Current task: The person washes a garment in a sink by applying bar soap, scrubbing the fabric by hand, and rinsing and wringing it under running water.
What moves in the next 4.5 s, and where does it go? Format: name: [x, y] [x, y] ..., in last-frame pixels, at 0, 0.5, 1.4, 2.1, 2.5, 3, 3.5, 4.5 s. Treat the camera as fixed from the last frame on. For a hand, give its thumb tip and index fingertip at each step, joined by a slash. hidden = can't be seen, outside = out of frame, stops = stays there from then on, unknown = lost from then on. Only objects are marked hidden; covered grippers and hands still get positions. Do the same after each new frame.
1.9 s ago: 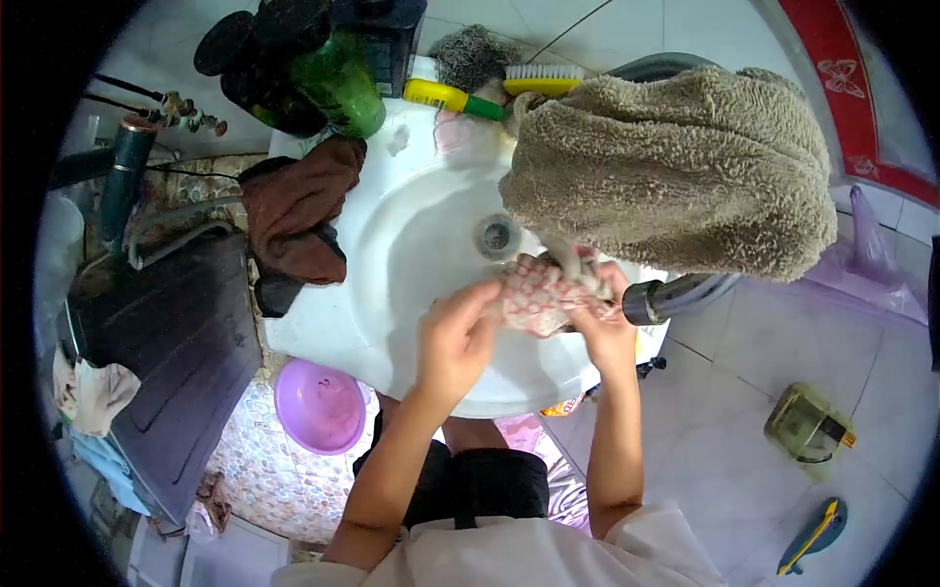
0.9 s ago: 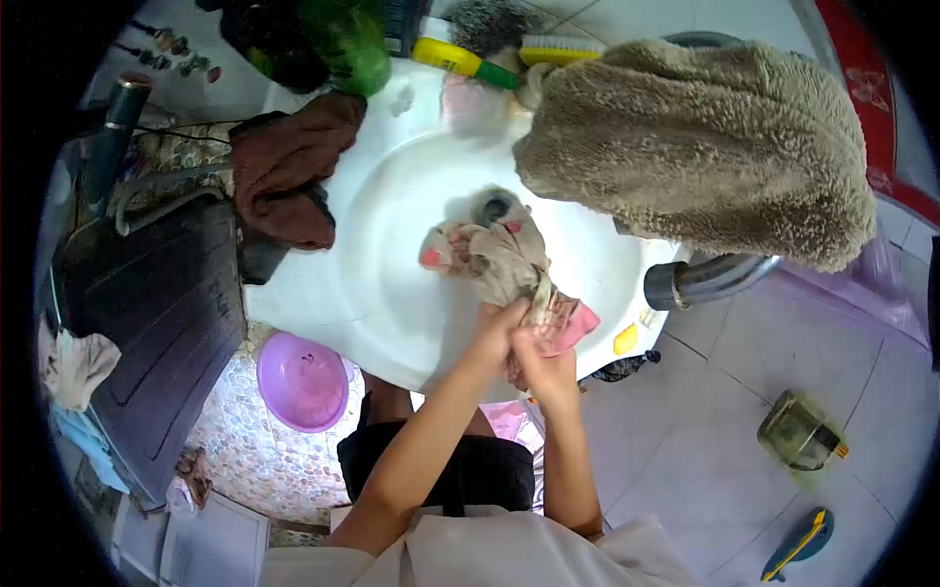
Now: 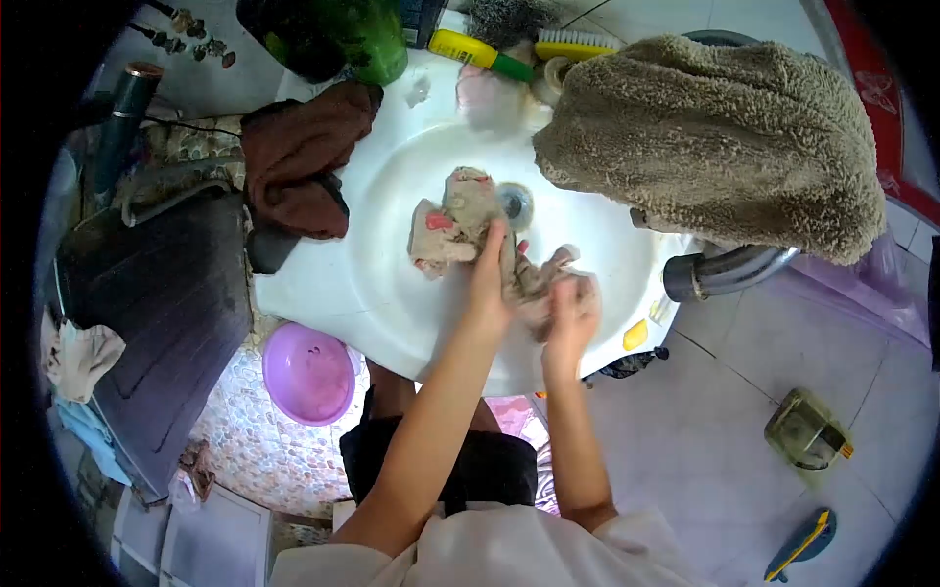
beige and pink patterned garment: [488, 242] [482, 206] [487, 207] [511, 218] [543, 226] [533, 231] [489, 253] [510, 250]
left hand: [488, 230]/[491, 226] [505, 230]/[517, 221] [507, 237]/[512, 241] [523, 233]/[543, 220] [534, 252]/[518, 239] [480, 198]/[507, 193] [472, 204]/[492, 209] [482, 206]/[504, 198]
right hand: [558, 278]/[553, 278] [517, 249]/[525, 259] [507, 268]/[516, 280] [563, 205]/[578, 208] [595, 267]/[590, 253] [596, 207]/[597, 195] [510, 196]/[509, 209] [526, 227]/[554, 194]

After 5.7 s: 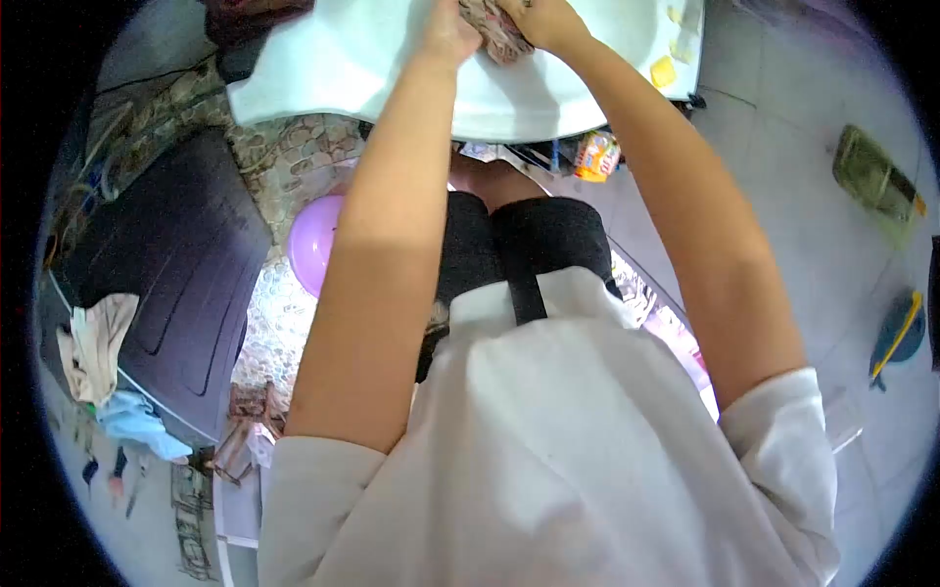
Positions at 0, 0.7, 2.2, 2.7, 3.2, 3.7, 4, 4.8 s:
beige and pink patterned garment: [496, 29] [504, 22] outside outside outside outside outside outside
right hand: outside [513, 0]/outside outside outside outside outside outside outside

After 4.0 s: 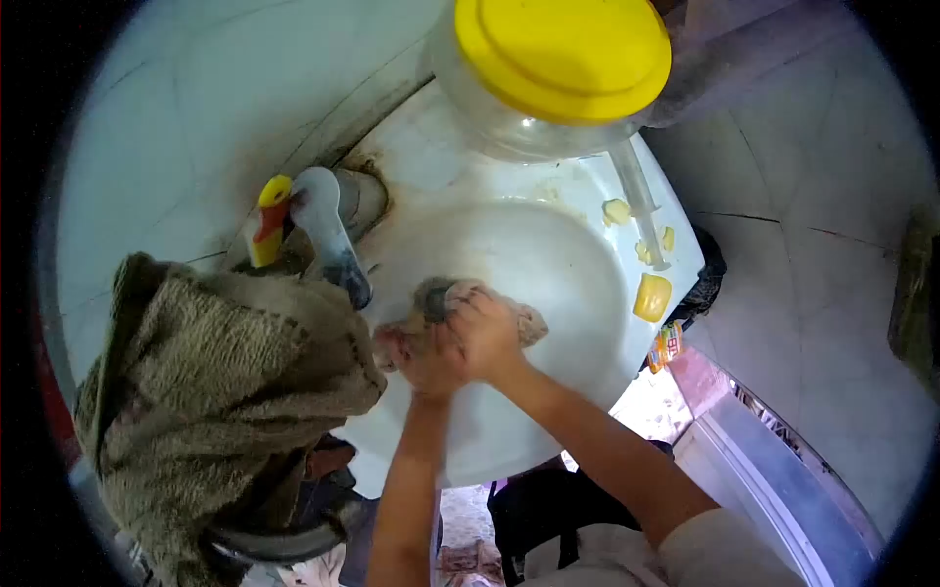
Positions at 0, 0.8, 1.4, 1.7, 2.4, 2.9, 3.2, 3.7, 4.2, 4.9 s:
beige and pink patterned garment: [458, 317] [452, 335] [451, 334] [427, 290] [467, 293] [436, 284] [440, 299] [458, 316] [460, 267] [467, 270]
chrome faucet lever handle: [329, 235] [329, 235] [329, 235] [329, 235] [334, 223] [326, 187] stops
left hand: [443, 304]/[427, 292] [402, 331]/[413, 309] [449, 320]/[438, 321] [434, 288]/[421, 297] [427, 283]/[413, 288] [423, 282]/[418, 293] [422, 306]/[423, 309] [467, 330]/[440, 319] [465, 284]/[455, 271] [492, 287]/[497, 255]
right hand: [449, 325]/[455, 309] [461, 332]/[459, 314] [451, 319]/[453, 313] [437, 296]/[443, 293] [400, 304]/[399, 292] [448, 293]/[443, 263] [448, 311]/[450, 285] [462, 335]/[461, 309] [463, 278]/[472, 261] [455, 282]/[467, 268]

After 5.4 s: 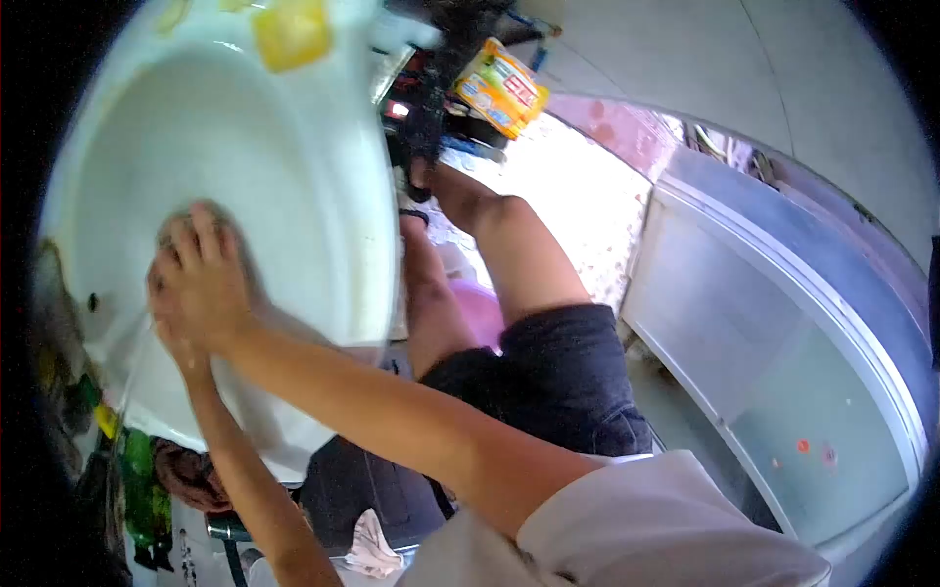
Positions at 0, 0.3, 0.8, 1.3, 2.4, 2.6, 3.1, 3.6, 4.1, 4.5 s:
beige and pink patterned garment: [191, 235] [170, 291] [164, 296] [157, 302] [159, 315] [135, 284] [156, 346] [149, 285] [148, 328] [83, 438]
left hand: [162, 271]/[159, 254] [150, 300]/[164, 304] [165, 252]/[162, 274] [147, 310]/[160, 309] [162, 304]/[156, 301] [140, 284]/[137, 279] [144, 332]/[138, 323] [141, 277]/[150, 276] [156, 359]/[136, 348] [146, 502]/[135, 484]
right hand: [167, 293]/[171, 251] [165, 281]/[169, 264] [143, 272]/[150, 251] [146, 296]/[146, 275] [161, 309]/[142, 286] [137, 292]/[134, 268] [161, 340]/[163, 331] [135, 298]/[135, 274] [129, 306]/[135, 283] unknown

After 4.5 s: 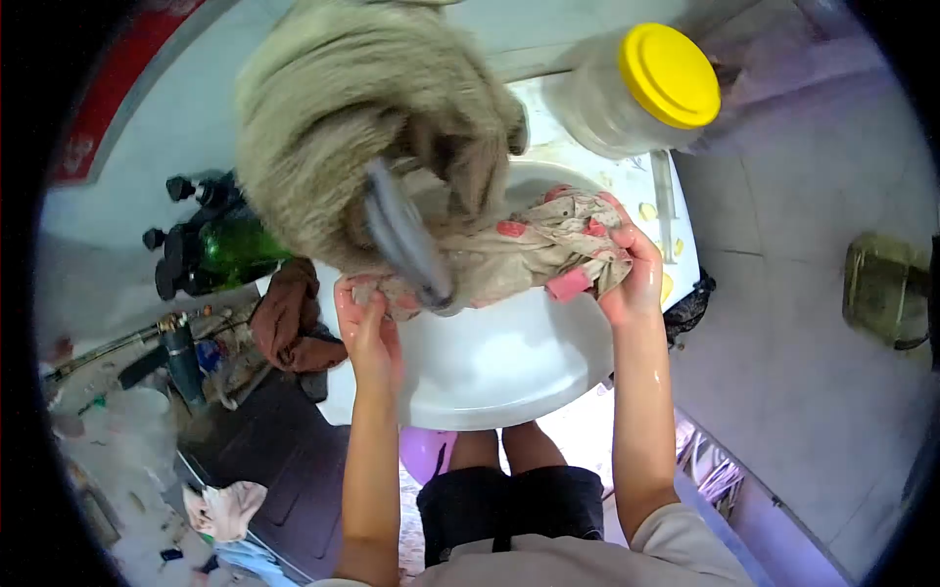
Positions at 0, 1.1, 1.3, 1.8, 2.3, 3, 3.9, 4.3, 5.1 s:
beige and pink patterned garment: [507, 257] [462, 282] [440, 294] [486, 270] [511, 285] [511, 281] [494, 293] [490, 296] [467, 293]
left hand: [379, 294]/[363, 272] [437, 409]/[377, 347] [470, 349]/[423, 282] [491, 269]/[472, 258] [500, 277]/[471, 274] [486, 279]/[470, 281] unknown
right hand: [615, 228]/[597, 192] [504, 264]/[520, 218] [486, 309]/[481, 286] [496, 269]/[488, 248] [514, 258]/[511, 252] [539, 271]/[532, 260] unknown

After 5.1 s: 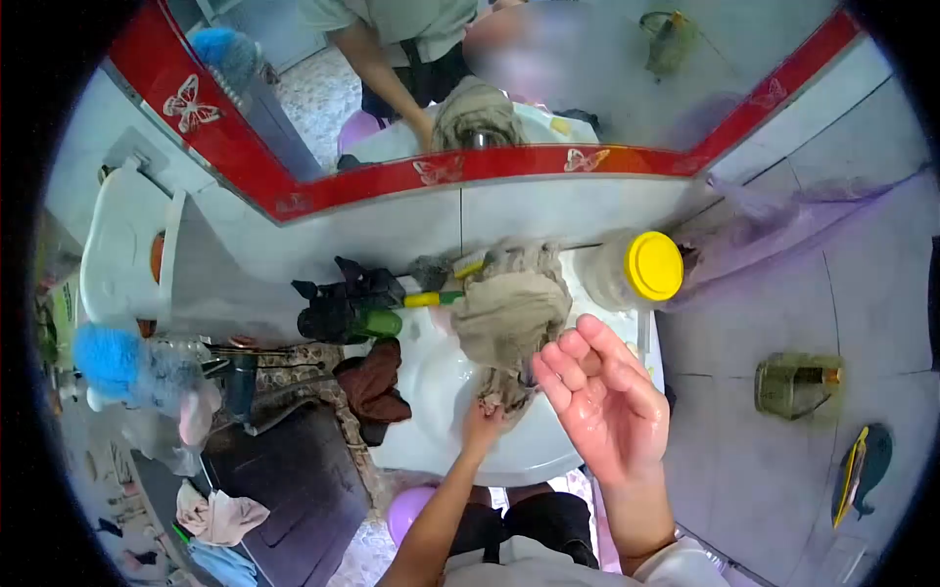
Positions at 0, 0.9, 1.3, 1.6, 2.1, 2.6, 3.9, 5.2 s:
beige and pink patterned garment: [502, 390] [502, 400] [506, 402] [518, 393] [523, 405] [510, 388] [516, 383] [482, 383]
left hand: [502, 406]/[493, 401] [506, 419]/[487, 402] [514, 416]/[494, 403] [513, 414]/[490, 399] [539, 453]/[536, 437] [484, 416]/[497, 409] [494, 388]/[482, 376] [499, 387]/[484, 379]
right hand: [621, 366]/[583, 320] [524, 371]/[517, 369] [515, 390]/[511, 394] [544, 403]/[546, 402] [536, 362]/[507, 365] [529, 405]/[522, 383] [560, 375]/[547, 357] [524, 379]/[527, 359]

